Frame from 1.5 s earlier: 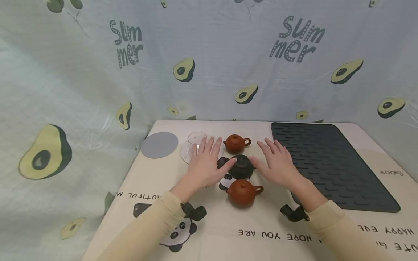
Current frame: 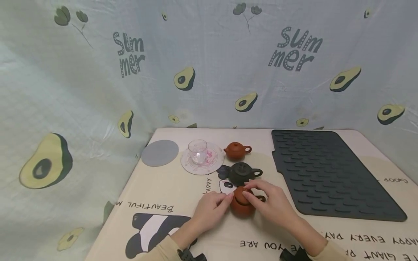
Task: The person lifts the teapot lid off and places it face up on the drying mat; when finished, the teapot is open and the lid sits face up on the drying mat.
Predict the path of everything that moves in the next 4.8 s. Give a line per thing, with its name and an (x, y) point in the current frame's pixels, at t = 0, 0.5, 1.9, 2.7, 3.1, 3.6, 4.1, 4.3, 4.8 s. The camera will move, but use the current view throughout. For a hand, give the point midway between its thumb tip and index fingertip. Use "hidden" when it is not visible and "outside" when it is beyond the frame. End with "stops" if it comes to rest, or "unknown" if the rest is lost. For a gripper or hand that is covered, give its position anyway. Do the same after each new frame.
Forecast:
red-brown clay teapot lid: (244, 195) (260, 183) (285, 177) (299, 178) (305, 174) (324, 167) (349, 155) (353, 157) (354, 160)
right hand: (242, 191) (258, 176) (287, 171) (293, 172) (296, 170) (315, 164) (345, 156) (351, 158) (354, 161)

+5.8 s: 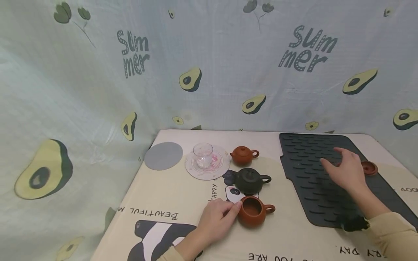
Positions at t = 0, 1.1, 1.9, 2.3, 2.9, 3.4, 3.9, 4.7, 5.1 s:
black clay teapot lid: (250, 175) (249, 174) (247, 175) (247, 174) (250, 172) (254, 168) (260, 161) (266, 163) (268, 163)
left hand: (234, 212) (231, 181) (232, 177) stops
right hand: (328, 154) (250, 174) (248, 172) (248, 172) (249, 172) (255, 165) (260, 161) (268, 157) (270, 157)

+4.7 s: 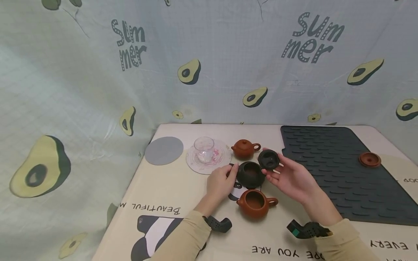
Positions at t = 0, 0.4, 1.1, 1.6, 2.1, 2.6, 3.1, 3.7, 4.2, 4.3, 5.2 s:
black clay teapot lid: (268, 159) (271, 159) (277, 161) (281, 160) (291, 161) (312, 158) (331, 155) (336, 157) stops
left hand: (232, 172) (233, 172) (233, 171) (233, 171) (233, 171) (233, 171) (233, 172) (232, 172) (232, 172) (233, 172) (231, 163)
right hand: (271, 152) (273, 153) (277, 154) (280, 152) (280, 160) (308, 154) (325, 152) (332, 155) (334, 157) (335, 158) (283, 140)

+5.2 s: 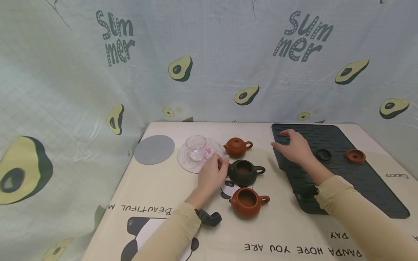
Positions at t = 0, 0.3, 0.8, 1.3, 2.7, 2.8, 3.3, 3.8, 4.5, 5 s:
red-brown clay teapot lid: (236, 142) (236, 142) (237, 142) (237, 143) (255, 137) (258, 137) (268, 141) (287, 140) (299, 151) (298, 151)
left hand: (223, 161) (226, 154) (223, 147) stops
right hand: (274, 138) (252, 137) (235, 141) (233, 142) (256, 135) (258, 135) (270, 136) (288, 133) (294, 153) (294, 151)

